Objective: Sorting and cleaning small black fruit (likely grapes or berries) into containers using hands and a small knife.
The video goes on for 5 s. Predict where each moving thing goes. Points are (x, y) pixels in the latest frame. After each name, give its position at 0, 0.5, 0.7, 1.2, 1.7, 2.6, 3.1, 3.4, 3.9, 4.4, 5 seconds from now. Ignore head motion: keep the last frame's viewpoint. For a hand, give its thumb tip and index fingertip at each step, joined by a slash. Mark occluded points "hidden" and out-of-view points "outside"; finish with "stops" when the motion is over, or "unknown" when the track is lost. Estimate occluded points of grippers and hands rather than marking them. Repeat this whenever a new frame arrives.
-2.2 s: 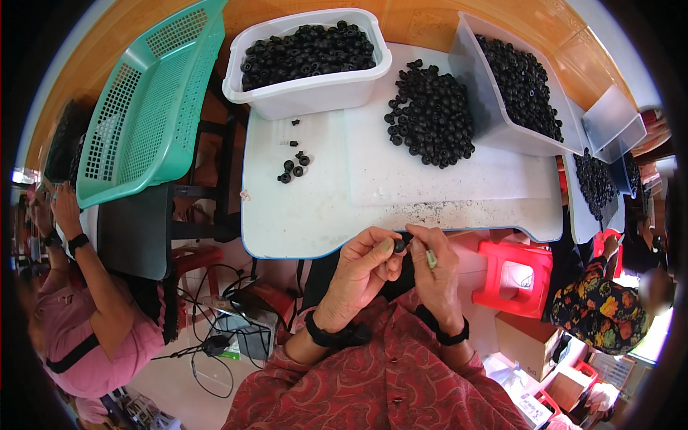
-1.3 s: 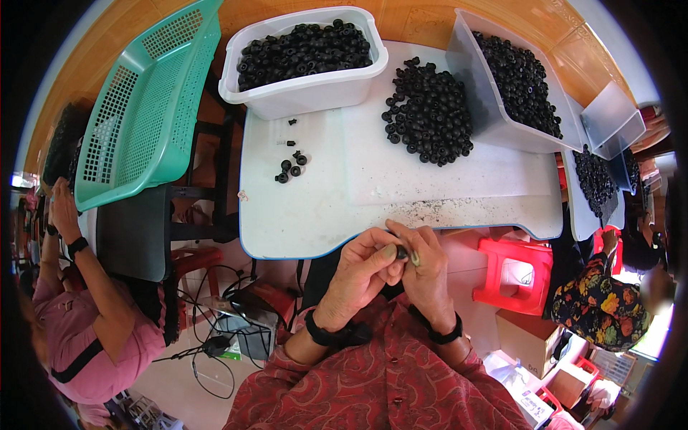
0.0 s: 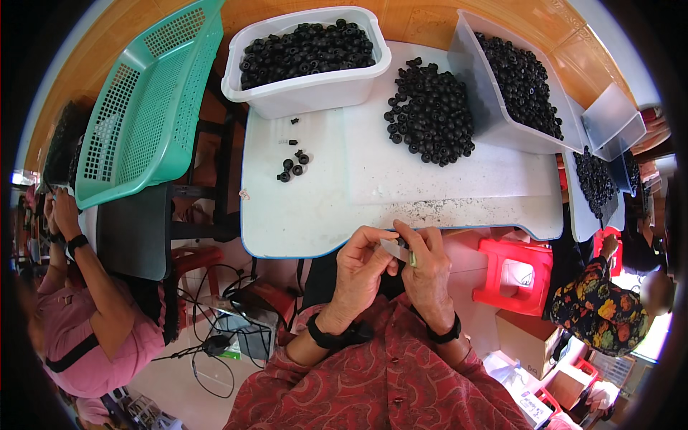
small knife with pale green handle: (407, 256) (438, 243) (442, 246) (442, 249) (441, 244) (446, 247) (442, 244) (440, 243) (441, 245) (439, 242) (437, 240)
small black round piece: (402, 243) (399, 242) (400, 243) (400, 245) (399, 248) (402, 252) (404, 253) (401, 251) (398, 249) (400, 244) (392, 219)
left hand: (389, 249)/(393, 238) (391, 245)/(394, 237) (393, 245)/(396, 237) (389, 244)/(394, 237) (389, 245)/(395, 240) (388, 243)/(398, 237) (390, 244)/(399, 242) (391, 241)/(399, 238) (386, 237)/(397, 236) (392, 238)/(403, 229) (384, 209)/(386, 210)
right hand: (409, 251)/(401, 224) (411, 238)/(405, 233) (410, 241)/(405, 244) (408, 247)/(403, 244) (412, 244)/(407, 249) (414, 246)/(411, 251) (417, 239)/(411, 251) (414, 241)/(409, 251) (414, 241)/(403, 244) stops

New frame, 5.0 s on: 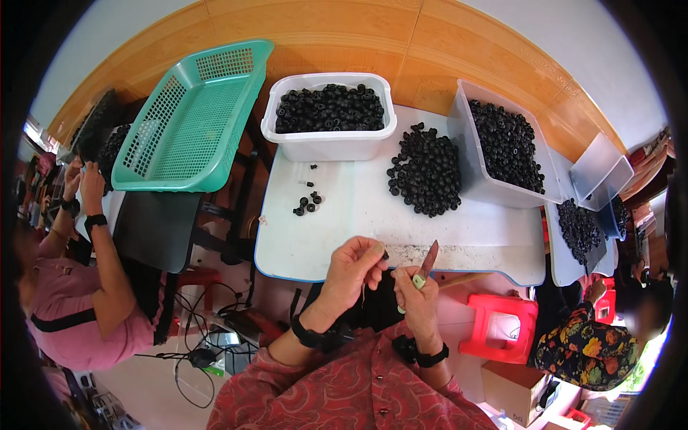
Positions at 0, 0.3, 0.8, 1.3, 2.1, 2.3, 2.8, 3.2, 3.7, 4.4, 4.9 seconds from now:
small knife with pale green handle: (421, 276) (417, 276) (420, 277) (423, 276) (440, 253) (438, 250) (436, 249) (435, 251) (442, 251) (433, 252) (426, 253)
small black round piece: (385, 255) (372, 168) hidden hidden hidden hidden hidden hidden hidden hidden hidden
small black round piece: hidden hidden hidden hidden hidden hidden hidden hidden (408, 229) (400, 253) (389, 248)
handful of small black round pieces: hidden hidden hidden (407, 187) (400, 206) (397, 209) (397, 217) (400, 214) (394, 211) stops
left hand: (379, 245)/(380, 248) (368, 158)/(369, 166) (368, 129)/(371, 132) (409, 188)/(406, 176) (407, 221)/(412, 207) (403, 225)/(409, 209) (394, 234)/(398, 205) (407, 231)/(412, 215) (405, 236)/(410, 221) (395, 259)/(404, 240) (388, 253)/(391, 241)
right hand: (401, 271)/(395, 277) (397, 273)/(391, 279) (403, 272)/(397, 277) (405, 270)/(399, 275) (422, 247)/(415, 251) (421, 243)/(415, 245) (418, 243)/(417, 240) (417, 246)/(417, 241) (425, 244)/(420, 242) (410, 250)/(407, 255) (407, 248)/(400, 254)

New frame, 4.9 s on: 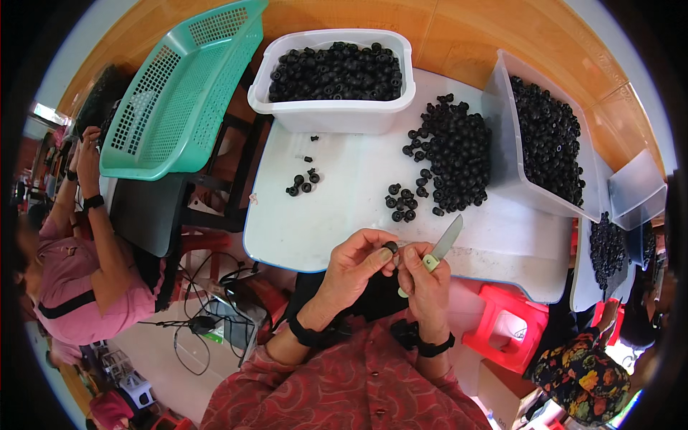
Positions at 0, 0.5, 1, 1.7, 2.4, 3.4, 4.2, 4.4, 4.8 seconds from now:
small knife with pale green handle: (433, 258) (435, 262) (420, 272) (398, 276) (424, 270) (397, 281) (432, 282) (432, 283) (428, 286)
small black round piece: (390, 247) (393, 257) (392, 258) (394, 263) (394, 274) (393, 269) (391, 265) stops
left hand: (387, 254)/(393, 239) (389, 260)/(393, 249) (383, 258)/(391, 250) (378, 266)/(387, 255) (383, 269)/(390, 264) (382, 271)/(388, 261) (381, 264)/(387, 261) stops
right hand: (411, 249)/(403, 255) (408, 254)/(402, 260) (407, 261)/(407, 248) (391, 271)/(394, 242) (419, 264)/(421, 238) (396, 272)/(398, 249) (400, 273)/(398, 262) (393, 273)/(399, 264) (392, 274)/(400, 272)

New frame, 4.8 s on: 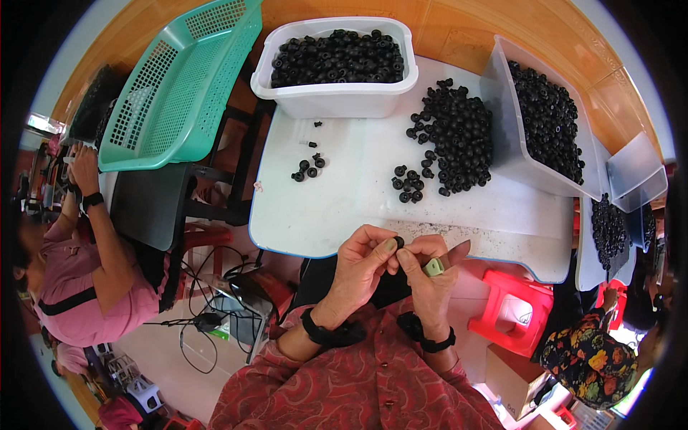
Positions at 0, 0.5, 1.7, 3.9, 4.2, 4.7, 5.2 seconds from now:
small knife with pale green handle: (440, 264) (445, 254) (440, 250) (456, 248) (460, 250) (454, 255) (456, 255)
small black round piece: (399, 242) (403, 256) (396, 250) hidden hidden hidden hidden
small black round piece: hidden hidden hidden hidden (436, 203) (418, 233) (416, 247)
left hand: (390, 243)/(394, 237) (392, 251)/(399, 247) (385, 241)/(394, 243) (443, 198)/(443, 185) (439, 210)/(443, 200) (409, 223)/(413, 226) (410, 238)/(415, 234)
right hand: (403, 254)/(411, 251) (415, 249)/(414, 257) (408, 250)/(405, 253) (438, 237)/(430, 247) (438, 238)/(433, 234) (425, 243)/(426, 234) (430, 244)/(424, 248)

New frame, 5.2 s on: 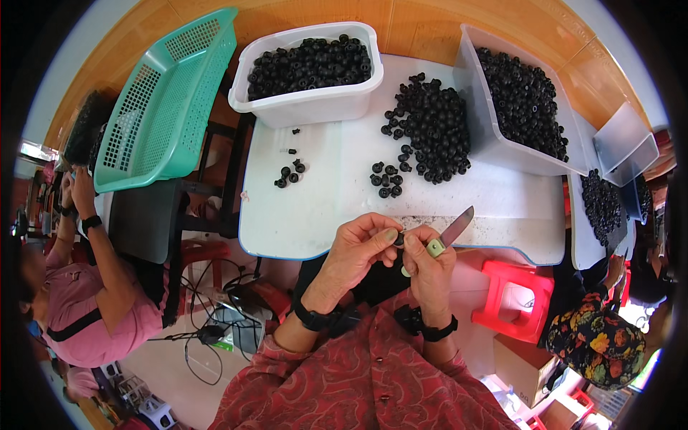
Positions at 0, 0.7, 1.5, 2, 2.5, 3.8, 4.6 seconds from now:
small knife with pale green handle: (440, 244) (440, 247) (437, 244) (441, 248) (425, 252) (402, 256) (435, 253)
left hand: (391, 232)/(397, 227) (389, 232)/(397, 231) (388, 235)/(397, 233) (390, 242)/(397, 234) (382, 237)/(392, 233) (383, 246)/(388, 237) (381, 241)/(384, 240)
right hand: (412, 236)/(407, 241) (410, 241)/(407, 240) (414, 234)/(408, 242) (414, 238)/(406, 245) (409, 240)/(406, 232) (395, 255)/(390, 230) (397, 247)/(398, 243)

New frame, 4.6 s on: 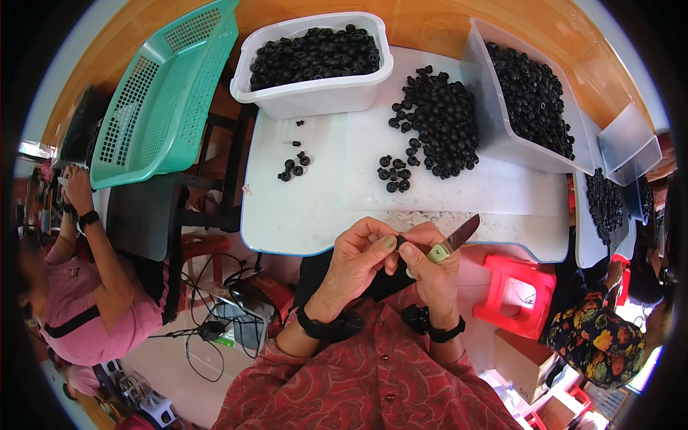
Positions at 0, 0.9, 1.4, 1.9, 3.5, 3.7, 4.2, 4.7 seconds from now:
small knife with pale green handle: (444, 249) (442, 246) (440, 244) (436, 243) (436, 236) (436, 237) (437, 240) (442, 244)
small black round piece: hidden hidden hidden hidden hidden hidden (389, 205) (400, 230)
left hand: (389, 237)/(392, 236) (393, 237)/(391, 237) (384, 232)/(389, 240) (385, 233)/(387, 237) (381, 183)/(375, 178) (398, 195)/(390, 183) (386, 203)/(392, 190) (390, 227)/(396, 225)
right hand: (406, 244)/(407, 239) (410, 240)/(404, 243) (411, 237)/(404, 245) (407, 239)/(405, 246) (407, 229)/(409, 238) (407, 229)/(411, 240) (410, 227)/(408, 223) (407, 237)/(408, 233)

